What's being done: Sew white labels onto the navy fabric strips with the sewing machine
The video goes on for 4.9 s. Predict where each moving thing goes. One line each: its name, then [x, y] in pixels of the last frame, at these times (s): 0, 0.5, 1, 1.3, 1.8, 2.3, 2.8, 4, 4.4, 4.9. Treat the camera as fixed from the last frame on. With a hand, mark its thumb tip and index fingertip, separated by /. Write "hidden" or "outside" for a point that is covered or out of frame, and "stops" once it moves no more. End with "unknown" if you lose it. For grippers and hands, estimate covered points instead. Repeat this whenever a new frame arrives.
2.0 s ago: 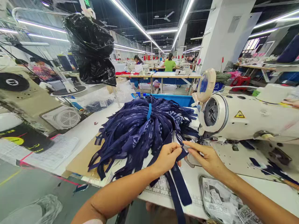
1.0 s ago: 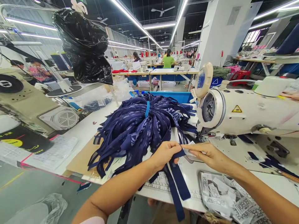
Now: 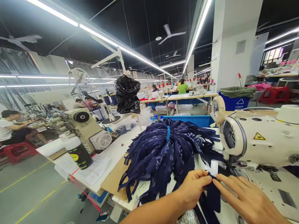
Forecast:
navy fabric strip: [213, 187] [209, 158] [210, 157] [212, 160] [214, 162] [214, 163] [203, 154] [213, 163] [208, 162] [212, 170]
left hand: [215, 178]/[213, 181] [207, 172]/[210, 172] [204, 169]/[213, 176] [204, 169]/[213, 176] [205, 169]/[213, 175] [206, 170]/[215, 174] [200, 162]/[208, 172] [208, 175]/[210, 178] [204, 170]/[208, 175] [206, 172]/[211, 176]
right hand: [231, 192]/[212, 184] [210, 163]/[218, 175] [209, 168]/[211, 173] [211, 170]/[202, 163] [212, 170]/[202, 161] [212, 169]/[204, 166] [216, 168]/[213, 169] [212, 174]/[213, 177] [214, 173]/[207, 170] [211, 168]/[213, 178]

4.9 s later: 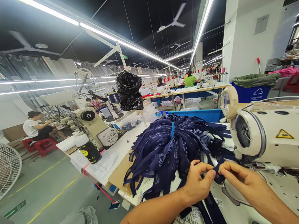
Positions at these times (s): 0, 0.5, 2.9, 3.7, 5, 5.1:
navy fabric strip: [220, 170] [215, 195] [216, 154] [210, 154] stops
left hand: [213, 172]/[219, 177] [217, 177]/[218, 179] [215, 160]/[214, 167] [211, 163]/[213, 167] [212, 167]/[219, 165] [214, 169]/[221, 167]
right hand: [219, 170]/[221, 180] [214, 189]/[218, 202] [234, 210]/[233, 220] [215, 164]/[214, 170] [216, 169]/[214, 168] [214, 166]/[214, 166]

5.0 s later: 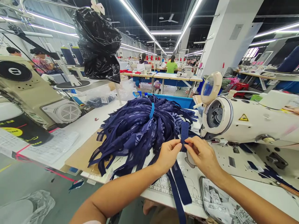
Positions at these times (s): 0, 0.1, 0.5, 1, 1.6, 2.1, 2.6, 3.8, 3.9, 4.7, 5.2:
navy fabric strip: [185, 134] [185, 135] [190, 137] [217, 175] [217, 161] [216, 160] [206, 152] [201, 145] stops
left hand: [185, 145]/[190, 143] [185, 146]/[190, 144] [186, 146]/[189, 145] [198, 163]/[207, 162] [206, 154]/[204, 150] [206, 157]/[203, 159] [203, 155]/[199, 155] [198, 150]/[197, 149] [197, 149]/[197, 147] [196, 148]/[196, 147] [196, 145]/[195, 144]
right hand: [187, 146]/[185, 145] [186, 144]/[185, 144] [194, 163]/[196, 169] [218, 158]/[207, 162] [220, 163]/[216, 164] [230, 164]/[222, 161] [215, 158]/[207, 157] [213, 153]/[202, 151] [213, 153]/[202, 150] [213, 152]/[201, 149] [211, 152]/[202, 147]

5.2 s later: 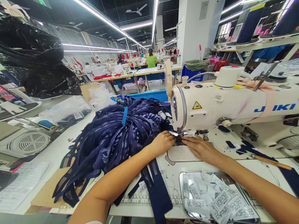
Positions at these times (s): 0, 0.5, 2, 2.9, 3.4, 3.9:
navy fabric strip: [178, 139] [178, 138] [167, 143] [169, 135] hidden hidden
navy fabric strip: [163, 195] [163, 195] [163, 195] [163, 195] [166, 183] [161, 143]
left hand: [175, 142]/[175, 141] [173, 139]/[173, 138] [159, 143]/[168, 142] [162, 137]/[168, 130] [156, 174]/[156, 172] [156, 152]/[155, 157]
right hand: [189, 145]/[181, 142] [190, 143]/[185, 138] [185, 149]/[181, 147] [164, 147]/[162, 143] [153, 122]/[152, 125] [160, 153]/[158, 156]

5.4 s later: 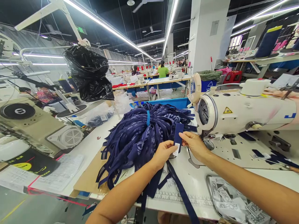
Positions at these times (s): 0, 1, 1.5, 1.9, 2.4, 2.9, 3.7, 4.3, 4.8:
navy fabric strip: [178, 134] [179, 134] [178, 135] [188, 139] [182, 137] hidden hidden hidden hidden
navy fabric strip: [188, 205] [188, 205] [188, 205] [188, 200] [169, 143] [171, 143] [199, 162] [210, 161] [218, 155]
left hand: [182, 147]/[179, 148] [172, 142]/[171, 143] [171, 142]/[171, 143] [175, 171]/[180, 164] [171, 155]/[172, 157] [171, 157]/[168, 148] [193, 170]/[186, 174] [201, 158]/[198, 162] [203, 154]/[209, 146]
right hand: [178, 133]/[182, 141] [178, 135]/[181, 141] [176, 136]/[179, 142] [186, 141]/[193, 145] [176, 141]/[175, 138] [171, 151]/[178, 157] [173, 136]/[170, 134] [213, 153]/[204, 153] [248, 156]/[245, 160]

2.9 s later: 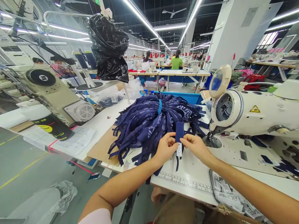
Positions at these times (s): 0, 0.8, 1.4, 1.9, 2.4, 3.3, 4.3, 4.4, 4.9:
navy fabric strip: [179, 133] [207, 153] [216, 155] [224, 152] [223, 151] [212, 147] stops
left hand: [180, 144]/[178, 136] [205, 156]/[194, 160] [210, 150]/[205, 153] [209, 148]/[217, 142] [208, 151]/[213, 149] [206, 153]/[211, 151] stops
right hand: [181, 138]/[187, 145] [182, 127]/[179, 125] [221, 148]/[211, 147] [255, 158]/[250, 161] [248, 151]/[241, 153] [218, 144]/[212, 139] [215, 146]/[209, 141] stops

